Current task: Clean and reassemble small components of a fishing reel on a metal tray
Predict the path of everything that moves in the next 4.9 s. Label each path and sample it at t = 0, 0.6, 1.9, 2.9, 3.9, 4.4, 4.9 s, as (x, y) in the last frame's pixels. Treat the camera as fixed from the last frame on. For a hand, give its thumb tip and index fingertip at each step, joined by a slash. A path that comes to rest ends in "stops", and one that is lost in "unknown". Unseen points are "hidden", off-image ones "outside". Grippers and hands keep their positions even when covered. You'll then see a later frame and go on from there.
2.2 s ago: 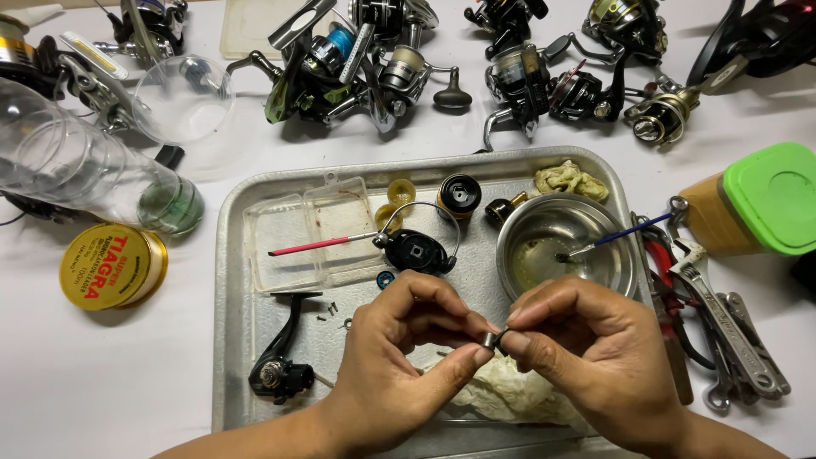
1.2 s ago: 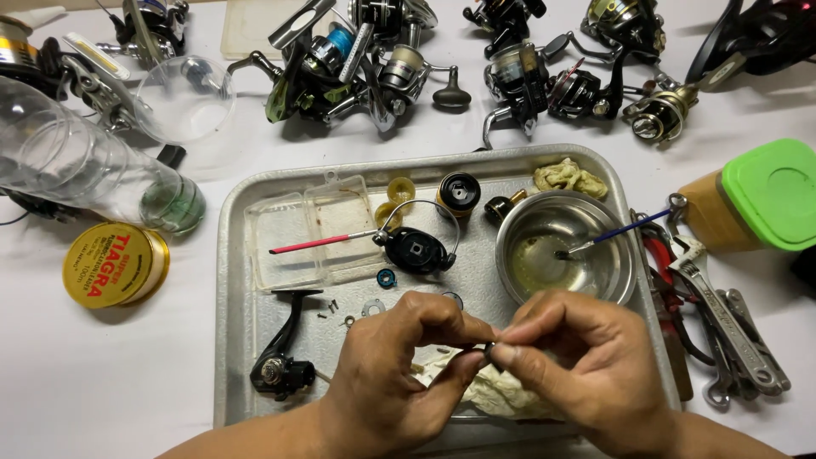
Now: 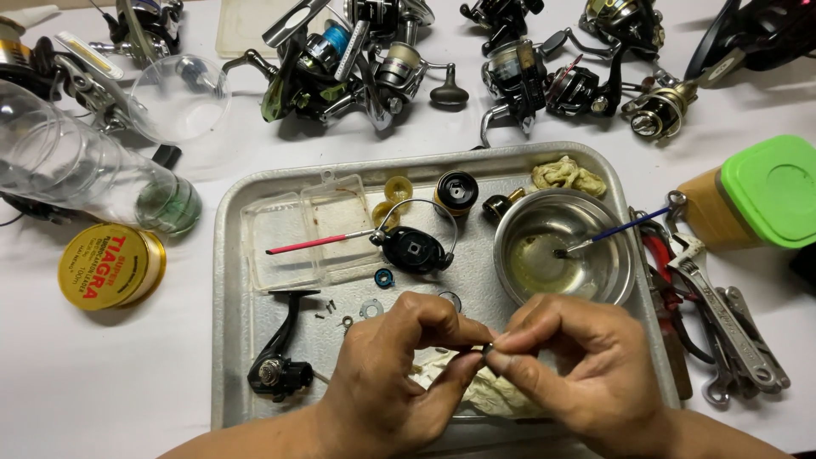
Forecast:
small metal cylindrical sleeve: (486, 352) (491, 358) (481, 325) (488, 351) (488, 346) (484, 321) (483, 323)
small dark piece of sandpaper: (491, 346) (499, 343) (524, 309) (495, 344) (496, 340) (505, 303) (486, 311)
left hand: (477, 354)/(453, 328) (486, 362)/(446, 331) (480, 337)/(454, 294) (481, 358)/(451, 325) (480, 351)/(445, 312) (481, 334)/(459, 275) (485, 334)/(490, 295)
right hand: (498, 353)/(511, 348) (507, 346)/(520, 338) (536, 306)/(522, 297) (499, 357)/(515, 348) (504, 346)/(539, 326) (515, 313)/(524, 293) (498, 325)/(503, 324)

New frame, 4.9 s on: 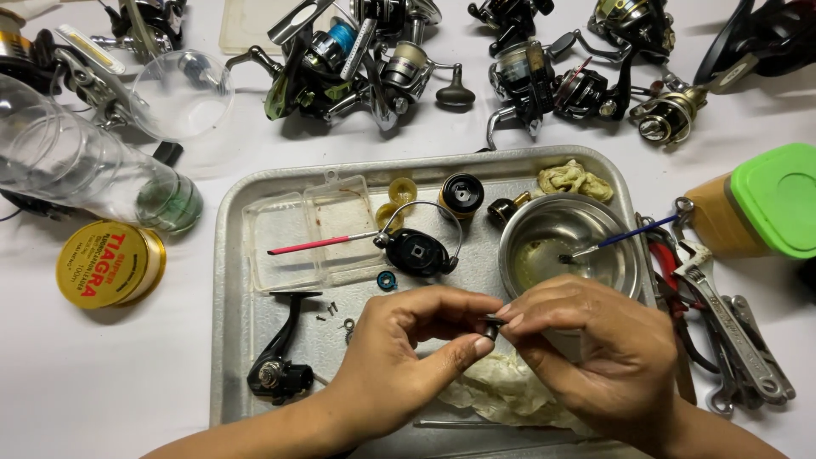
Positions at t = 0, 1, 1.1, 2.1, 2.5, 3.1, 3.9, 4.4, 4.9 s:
small dark piece of sandpaper: (495, 320) (491, 321) (488, 327) (490, 339) (488, 327) (493, 330) stops
left hand: (492, 343)/(497, 303) (484, 335)/(481, 326) (487, 346)/(490, 304) (485, 340)/(476, 335) (486, 337)/(471, 324) (486, 335)/(483, 330) (488, 345)/(482, 343) stops
right hand: (506, 334)/(512, 333) (499, 338)/(498, 316) (501, 341)/(496, 321) (509, 342)/(496, 336) (502, 346)/(500, 325) (508, 342)/(503, 319) (507, 346)/(508, 324) (508, 346)/(510, 326) (506, 357)/(504, 335)

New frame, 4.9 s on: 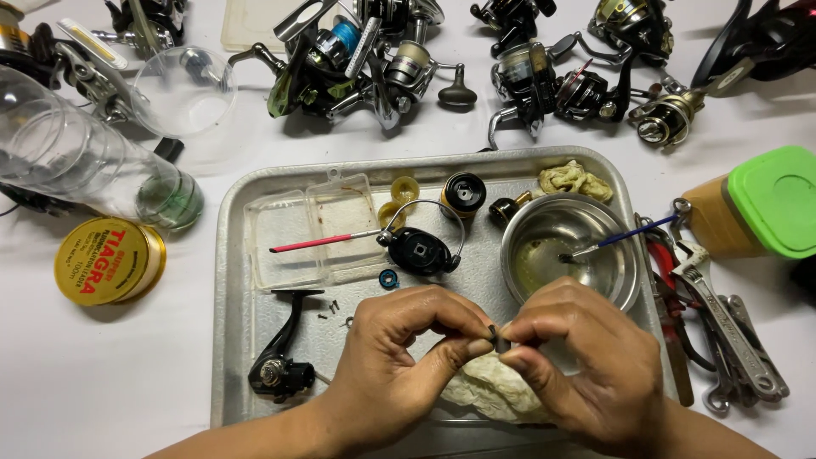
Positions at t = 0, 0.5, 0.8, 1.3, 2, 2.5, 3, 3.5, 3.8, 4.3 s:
small metal cylindrical sleeve: (502, 344) (504, 344) (508, 343) (506, 348) (516, 331) (502, 333) (503, 336) (503, 344) (502, 351) (502, 342)
right hand: (510, 355)/(508, 334) (512, 356)/(512, 332) (515, 358)/(516, 334) (512, 354)/(511, 333) (528, 339)/(528, 324) (505, 345)/(508, 326) (501, 350)/(511, 340) (505, 357)/(513, 348) (513, 359)/(514, 347) (505, 351)/(513, 344)

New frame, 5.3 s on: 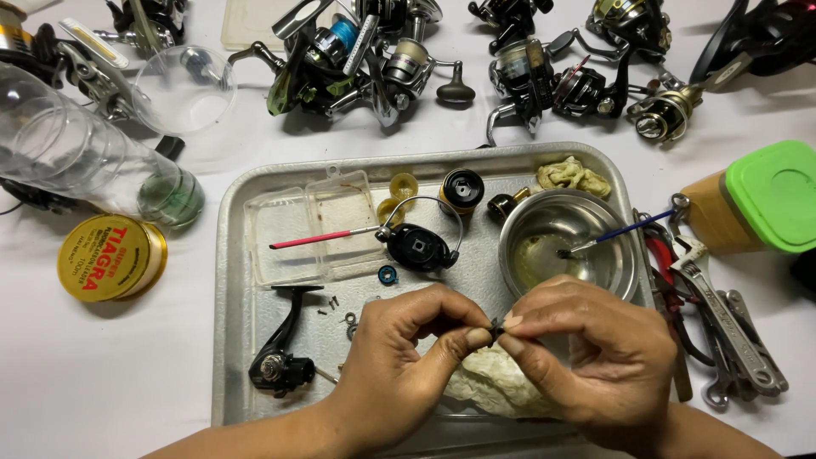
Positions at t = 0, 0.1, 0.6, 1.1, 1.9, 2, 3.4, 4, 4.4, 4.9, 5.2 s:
small metal cylindrical sleeve: (501, 331) (493, 344) (524, 308) (520, 308) (497, 326) (499, 325) (507, 332) (502, 340) (501, 339) (508, 332) (509, 332)
small dark piece of sandpaper: (493, 329) (490, 329) (494, 328) (483, 313) (489, 320) (492, 323) (496, 331) (495, 337) stops
left hand: (483, 330)/(483, 335) (482, 329)/(482, 335) (487, 333)/(486, 339) (478, 320)/(475, 322) (484, 326)/(481, 333) (486, 329)/(484, 333) (458, 342)/(483, 338) (469, 338)/(484, 338) (474, 333)/(483, 340) (468, 342)/(486, 342) (489, 343)/(492, 345)
right hand: (504, 347)/(511, 338) (501, 352)/(504, 345) (535, 312)/(525, 290) (536, 304)/(517, 297) (499, 339)/(506, 326) (501, 338)/(512, 325) (500, 347)/(523, 343) (497, 353)/(520, 354) (494, 352)/(520, 349) (501, 351)/(526, 345) (507, 348)/(530, 341)

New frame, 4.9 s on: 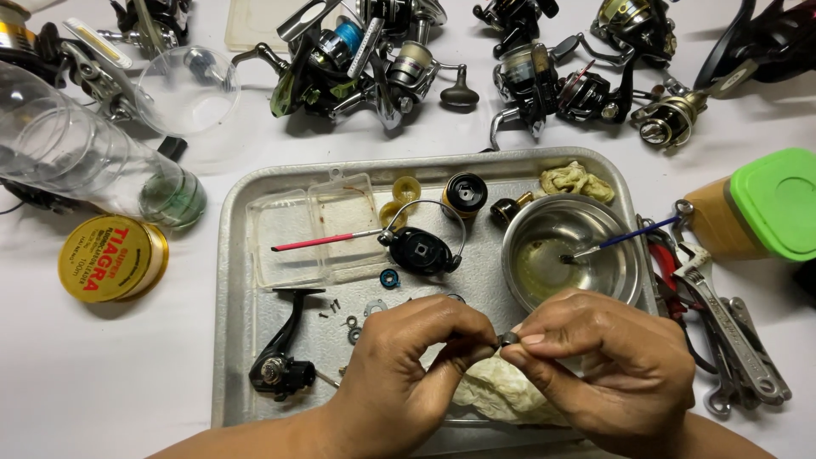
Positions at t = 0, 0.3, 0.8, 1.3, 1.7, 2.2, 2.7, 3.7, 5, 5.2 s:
small metal cylindrical sleeve: (510, 338) (511, 338) (504, 337) (502, 335) (506, 337) (493, 299) (480, 264) hidden (499, 334) (504, 333)
small dark piece of sandpaper: (498, 342) (499, 346) (497, 336) (494, 333) (497, 338) (489, 327) (459, 292) (450, 289) (494, 327) (498, 336)
left hand: (469, 348)/(487, 348) (490, 349)/(494, 351) (485, 337)/(488, 340) (485, 336)/(485, 342) (485, 343)/(489, 346) (480, 330)/(482, 337) (450, 297)/(452, 293) (441, 295)/(446, 292) (488, 334)/(486, 336) (488, 341)/(487, 341)
right hand: (502, 357)/(528, 351) (508, 354)/(532, 347) (502, 352)/(509, 342) (508, 355)/(511, 345) (507, 357)/(519, 348) (538, 325)/(558, 327) (578, 265)/(593, 255) (491, 289)/(496, 272) (498, 350)/(510, 337) (504, 355)/(514, 342)

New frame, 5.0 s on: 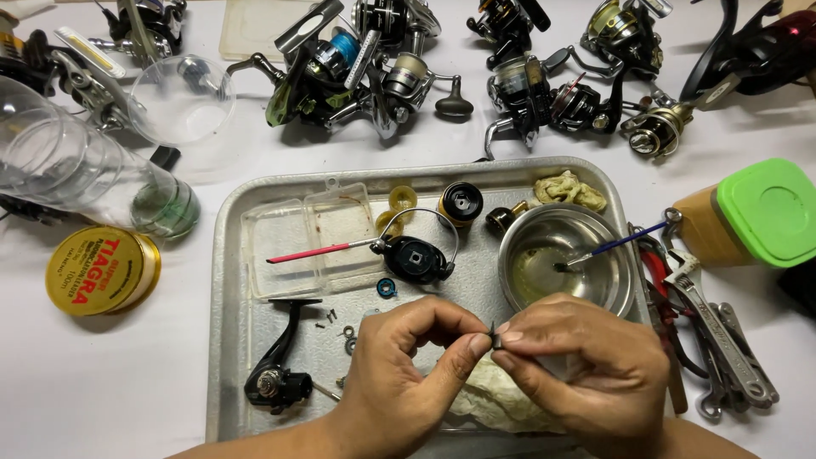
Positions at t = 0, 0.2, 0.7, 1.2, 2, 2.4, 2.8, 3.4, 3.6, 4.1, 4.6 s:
small metal cylindrical sleeve: (497, 342) (502, 340) (501, 348) (503, 352) (518, 338) (525, 332) (504, 334) (528, 308) (537, 301) (540, 298) hidden
left hand: (486, 341)/(484, 343) (487, 349)/(486, 349) (486, 346)/(486, 348) (488, 349)/(488, 352) (477, 333)/(473, 335) (478, 336)/(474, 338) (490, 344)/(488, 350) (502, 372)/(497, 373) (519, 422)/(512, 417) outside/(482, 454) outside
right hand: (496, 358)/(508, 344) (502, 362)/(513, 349) (508, 369)/(510, 356) (509, 370)/(513, 358) (540, 346)/(516, 338) (541, 335)/(528, 324) (508, 344)/(511, 330) (538, 312)/(519, 296) (552, 297)/(533, 292) (554, 295)/(542, 289) (552, 296)/(553, 282)

